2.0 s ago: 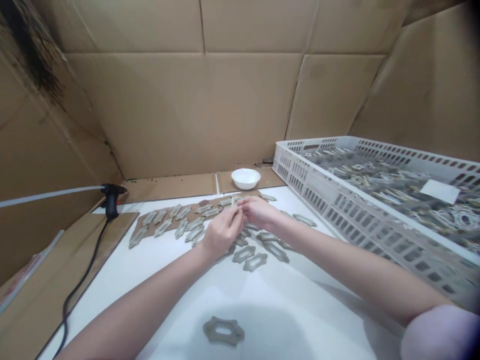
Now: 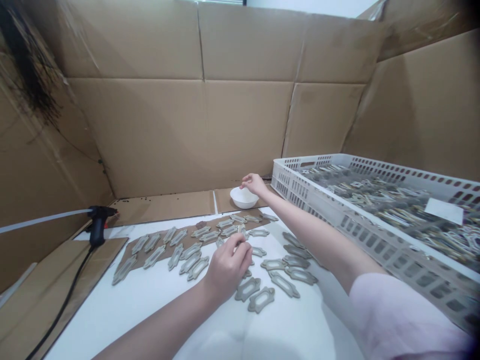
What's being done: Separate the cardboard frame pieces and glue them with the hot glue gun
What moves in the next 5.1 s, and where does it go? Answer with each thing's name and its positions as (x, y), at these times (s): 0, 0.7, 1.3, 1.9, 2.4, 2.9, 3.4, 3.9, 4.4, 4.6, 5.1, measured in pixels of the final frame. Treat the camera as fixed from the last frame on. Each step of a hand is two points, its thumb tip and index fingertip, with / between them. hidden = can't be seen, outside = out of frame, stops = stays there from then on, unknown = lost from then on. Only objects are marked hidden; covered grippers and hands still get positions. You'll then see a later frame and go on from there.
grey cardboard frame piece: (242, 232) (225, 221) (235, 222) (233, 223) (232, 225) (226, 220) (161, 270) (152, 293) stops
grey cardboard frame piece: outside outside outside outside outside outside outside outside (225, 312) (220, 238) (224, 232)
left hand: (248, 252)/(251, 250) (231, 230)/(233, 234) (230, 232)/(232, 228) (229, 233)/(226, 217) (231, 234)/(229, 220) (219, 225)/(219, 217) (154, 268)/(151, 261) (180, 327)/(181, 305) (218, 328)/(219, 321) (224, 254)/(219, 248) (229, 240)/(221, 235)
right hand: (241, 180)/(241, 179) (239, 198)/(237, 197) (241, 222)/(242, 223) (236, 224)/(241, 224) (235, 222)/(242, 221) (245, 204)/(246, 202) (245, 210)/(243, 205) (245, 211)/(244, 206) (245, 211)/(244, 213) (244, 217)/(241, 219) (236, 226)/(236, 224)

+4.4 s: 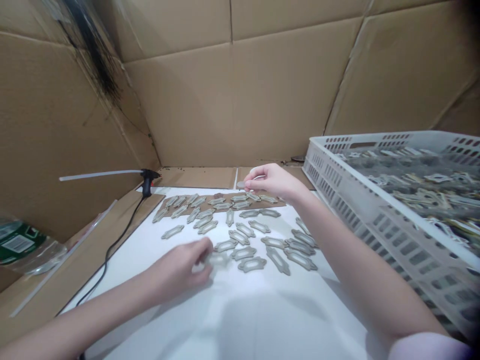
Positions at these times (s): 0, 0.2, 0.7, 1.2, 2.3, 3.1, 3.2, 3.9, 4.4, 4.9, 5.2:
grey cardboard frame piece: (217, 260) (223, 206) (228, 202) (225, 203) (246, 178) (245, 178) (245, 178) (241, 180) (233, 186) (233, 190) (232, 190)
left hand: (205, 266)/(207, 262) (220, 218)/(217, 212) (228, 209)/(222, 203) (225, 210)/(220, 207) (152, 183)/(146, 185) (153, 186)/(146, 184) (154, 186)/(144, 185) (233, 179)/(232, 174) (231, 191)/(229, 184) (233, 195)/(232, 190) (233, 194)/(230, 188)
right hand: (246, 186)/(246, 188) (242, 191)/(240, 192) (235, 198)/(237, 197) (228, 198)/(232, 198) (247, 172)/(252, 175) (248, 172)/(253, 175) (248, 173)/(253, 176) (243, 179)/(248, 178) (240, 188)/(242, 188) (240, 188)/(242, 188) (239, 186)/(246, 182)

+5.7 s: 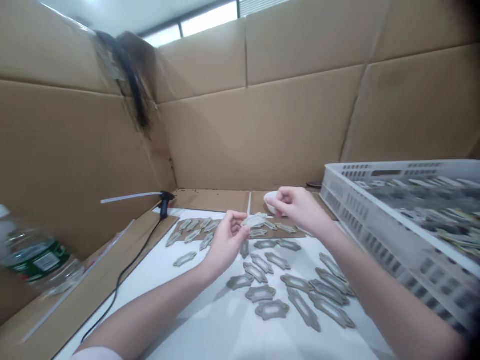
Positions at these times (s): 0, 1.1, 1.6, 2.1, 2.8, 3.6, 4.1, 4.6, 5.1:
grey cardboard frame piece: (255, 221) (211, 324) stops
left hand: (251, 227)/(246, 221) (133, 220)/(134, 215) (100, 214)/(112, 208) (117, 205)/(120, 204) (109, 218)/(107, 220) (112, 217)/(110, 218) (128, 207)/(129, 205) (139, 206)/(139, 203) (158, 199)/(161, 203)
right hand: (266, 201)/(274, 206) (272, 199)/(290, 210) (269, 199)/(289, 210) (269, 200)/(289, 211) (267, 201)/(287, 212) stops

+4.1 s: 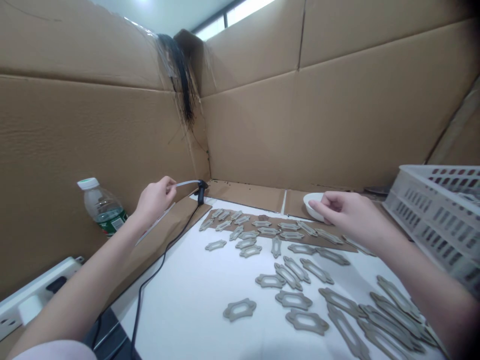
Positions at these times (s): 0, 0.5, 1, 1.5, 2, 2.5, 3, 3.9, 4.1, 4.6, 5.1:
black hot glue gun with glue stick: (202, 188) (202, 188) (200, 186) (199, 186) (201, 186) (204, 182) (256, 211) (242, 254) (243, 255) (243, 254) (243, 259)
left hand: (174, 188)/(175, 187) (182, 188)/(182, 186) (197, 184)/(199, 189) (194, 179)/(195, 183) (198, 172)/(200, 174) (215, 157)/(211, 162) (299, 179)/(280, 182) (310, 204)/(287, 208) (310, 204)/(286, 206) (308, 203)/(288, 207) (316, 205)/(291, 204)
right hand: (310, 203)/(335, 218) (309, 204)/(335, 216) (312, 205)/(334, 218) (311, 204)/(332, 218) (315, 203)/(336, 218) (298, 206)/(300, 215) (276, 234)/(267, 230) (257, 255)/(266, 273) (259, 254)/(264, 270) (260, 256)/(261, 268) (259, 260)/(261, 273)

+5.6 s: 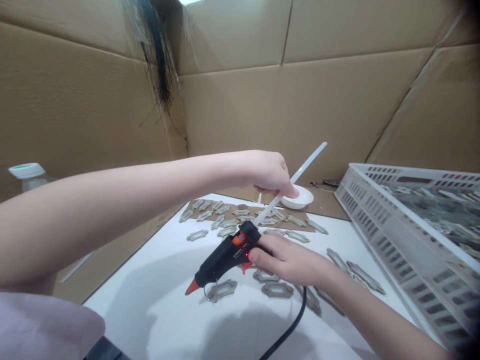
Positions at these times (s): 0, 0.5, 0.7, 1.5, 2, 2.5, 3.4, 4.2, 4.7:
black hot glue gun with glue stick: (231, 252) (231, 253) (231, 253) (231, 245) (236, 234) (250, 209) (258, 203) (263, 216) (256, 232)
grey cardboard frame piece: (222, 290) (222, 290) (222, 290) (222, 290) (222, 290) (222, 290) (224, 285) (228, 215) (226, 219)
left hand: (300, 198)/(280, 198) (298, 198)/(280, 196) (299, 199)/(279, 196) (293, 192)/(278, 199) (293, 186)/(275, 195) (286, 135)/(276, 143) (211, 287)/(220, 287) (231, 220)/(232, 227) (230, 221)/(231, 224)
right hand: (248, 250)/(245, 258) (247, 253)/(244, 260) (247, 253)/(244, 260) (246, 241)/(253, 257) (250, 231)/(261, 249) (264, 208)/(268, 229) (266, 207)/(270, 221) (264, 224)/(268, 229) (258, 239)/(256, 231)

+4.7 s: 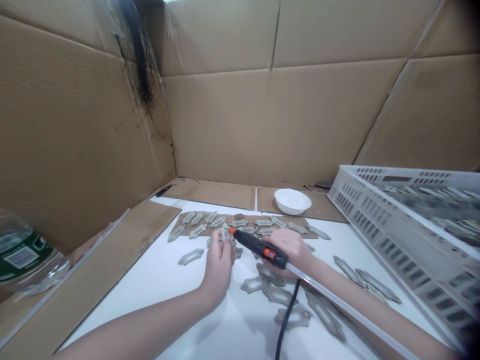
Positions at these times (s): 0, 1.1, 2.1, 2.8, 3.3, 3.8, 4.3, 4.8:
black hot glue gun with glue stick: (261, 248) (258, 251) (257, 252) (263, 229) (263, 222) (262, 223) (260, 228) (258, 231)
left hand: (231, 238)/(231, 240) (229, 241)/(229, 246) (230, 241)/(228, 245) (226, 240)/(226, 242) (220, 235)/(223, 242) (224, 234)/(222, 238) (228, 237)/(224, 242) (229, 238)/(225, 243)
right hand: (264, 257)/(262, 247) (261, 258)/(271, 257) (264, 254)/(271, 258) (264, 239)/(270, 240) (265, 225)/(273, 242) (264, 228)/(275, 241) (262, 234)/(275, 244) (261, 238)/(274, 250)

